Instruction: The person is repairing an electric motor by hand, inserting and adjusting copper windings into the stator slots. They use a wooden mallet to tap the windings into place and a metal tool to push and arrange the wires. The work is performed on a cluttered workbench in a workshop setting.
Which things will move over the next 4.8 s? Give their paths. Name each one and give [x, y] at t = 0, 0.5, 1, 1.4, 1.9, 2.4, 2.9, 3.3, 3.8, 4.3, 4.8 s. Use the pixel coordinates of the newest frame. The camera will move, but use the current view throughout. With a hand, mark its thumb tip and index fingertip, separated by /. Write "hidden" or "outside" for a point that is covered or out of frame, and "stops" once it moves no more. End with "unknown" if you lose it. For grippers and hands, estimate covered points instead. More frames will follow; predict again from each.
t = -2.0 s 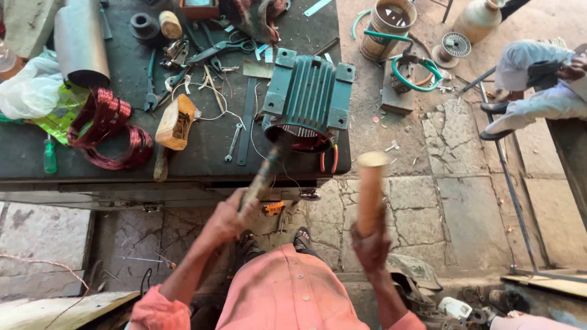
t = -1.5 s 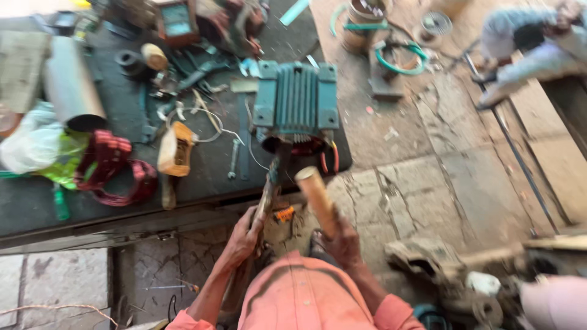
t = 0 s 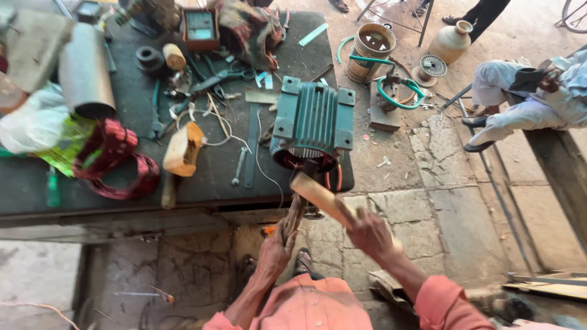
pale cylindrical wooden mallet: [341, 211] [402, 193] [333, 238] [396, 193] [332, 234] [368, 218] [341, 225] [340, 214] [376, 193] [341, 228] [271, 196]
long dark worn stick tool: [286, 234] [270, 230] [270, 238] [277, 232] [272, 243] [275, 234] [266, 228] [251, 218] [281, 229] [274, 239] [231, 205]
left hand: [294, 235]/[283, 220] [278, 225]/[271, 220] [270, 239]/[271, 239] [280, 227]/[282, 223] [278, 245]/[272, 230] [276, 233]/[280, 225] [272, 229]/[267, 217] [256, 221]/[245, 206] [282, 225]/[289, 226] [277, 240]/[273, 228] [239, 213]/[221, 195]
right hand: [351, 223]/[344, 202] [382, 217]/[420, 195] [337, 262]/[349, 231] [381, 218]/[415, 191] [341, 255]/[338, 224] [347, 225]/[359, 207] [339, 249]/[362, 221] [322, 226]/[343, 210] [373, 219]/[398, 192] [348, 237]/[329, 213] [263, 217]/[277, 177]

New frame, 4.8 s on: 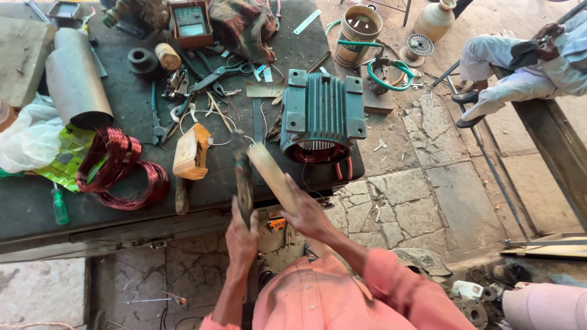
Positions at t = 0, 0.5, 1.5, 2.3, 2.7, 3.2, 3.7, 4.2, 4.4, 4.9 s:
pale cylindrical wooden mallet: [283, 191] [241, 146] [247, 146] stops
long dark worn stick tool: [245, 204] [221, 165] [216, 162] stops
left hand: [254, 211]/[234, 194] [259, 191]/[253, 176] [301, 167]/[303, 155] [307, 162]/[308, 155] [286, 163]/[276, 156] [295, 145]/[278, 136] [298, 148]/[278, 141] [301, 149]/[282, 138] [302, 150]/[283, 139] [297, 177]/[302, 160]
right hand: [280, 213]/[290, 171] [302, 184]/[305, 178] [312, 150]/[351, 150] [317, 169]/[312, 154] [303, 169]/[307, 156] [295, 157]/[299, 149] [296, 156]/[296, 153] [304, 159]/[302, 148] [303, 162]/[301, 153] [304, 162]/[305, 147]

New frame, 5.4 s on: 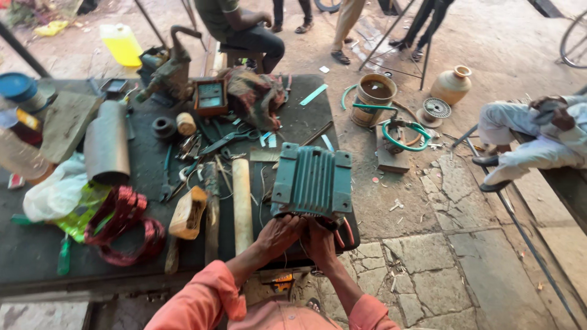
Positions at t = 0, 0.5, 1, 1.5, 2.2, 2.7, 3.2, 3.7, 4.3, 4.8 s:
left hand: [296, 232]/[302, 222] [292, 233]/[296, 225] [295, 233]/[300, 224] [283, 239]/[295, 223] [290, 233]/[297, 225] [291, 228]/[296, 223] [292, 229]/[301, 215] [297, 228]/[306, 215] [297, 228]/[302, 220] [288, 233]/[298, 220]
right hand: [303, 230]/[303, 217] [304, 231]/[301, 219] [304, 228]/[301, 219] [311, 245]/[315, 240] [298, 237]/[302, 236] [312, 230]/[311, 244] [309, 236]/[304, 222] [308, 233]/[304, 219] [305, 230]/[303, 221] [299, 257]/[300, 248]

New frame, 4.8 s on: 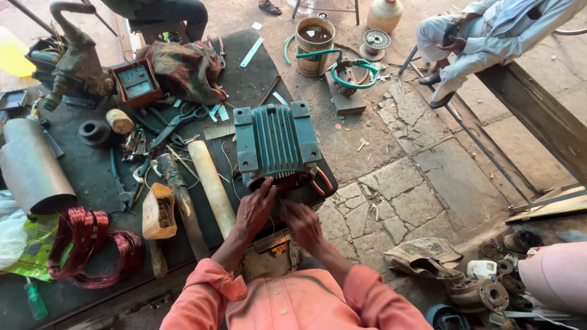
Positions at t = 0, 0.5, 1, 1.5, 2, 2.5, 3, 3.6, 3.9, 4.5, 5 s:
left hand: [267, 198]/[273, 183] [270, 200]/[274, 186] [267, 199]/[273, 188] [270, 202]/[273, 194] [277, 212]/[281, 205] [262, 207]/[260, 197] [267, 198]/[265, 200] [265, 192]/[262, 195] [269, 197]/[265, 198] [172, 124]/[165, 121] [181, 121]/[164, 111]
right hand: [285, 216]/[283, 208] [274, 203]/[280, 194] [290, 184]/[285, 193] [286, 187]/[280, 198] [286, 198]/[289, 204] [274, 203]/[276, 206] [292, 199]/[293, 199] [292, 195]/[294, 201] [306, 205]/[305, 205] [310, 202]/[309, 206] [321, 211]/[319, 215]

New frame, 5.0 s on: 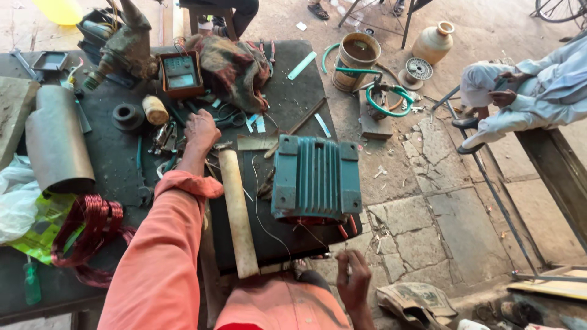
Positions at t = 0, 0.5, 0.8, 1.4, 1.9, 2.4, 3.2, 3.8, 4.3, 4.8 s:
large metal scissors: [216, 122] [222, 128] [205, 109] [270, 276] [298, 261] [340, 251] [339, 240] [335, 236] [338, 240] [330, 231]
left hand: [218, 124]/[203, 109] [217, 136]/[201, 118] [206, 118]/[199, 107] [269, 286]/[254, 272] [307, 271]/[296, 255] [301, 223]/[289, 222] [296, 217]/[294, 225] [295, 220]/[294, 226] stops
right hand: [342, 254]/[339, 257] [332, 252]/[337, 256] [326, 248]/[330, 249] [292, 279]/[275, 262] [320, 269]/[303, 249] [347, 280]/[347, 250] [348, 261]/[345, 251] [346, 257]/[345, 248] [344, 261]/[343, 239] [339, 260]/[346, 240]

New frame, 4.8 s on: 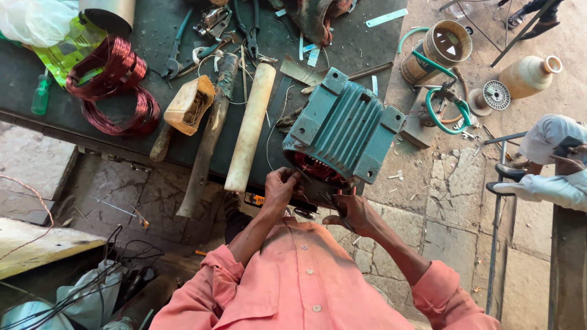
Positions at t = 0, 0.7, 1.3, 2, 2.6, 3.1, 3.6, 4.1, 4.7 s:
large metal scissors: [328, 196] [328, 195] [329, 203] [271, 177] [240, 99] stops
left hand: [299, 171]/[300, 174] [299, 172]/[300, 176] [296, 171]/[298, 173] [250, 93]/[251, 95] [244, 171]/[247, 170] [275, 222]/[287, 196] [286, 215]/[289, 209] [296, 218]/[294, 207] [388, 179]/[375, 148]
right hand: [323, 224]/[339, 211] [327, 223]/[335, 206] [322, 224]/[335, 214] [262, 196]/[268, 176] [265, 178]/[262, 171] [301, 220]/[317, 210] [316, 218]/[321, 204] [300, 253]/[293, 245] [376, 135]/[382, 105]

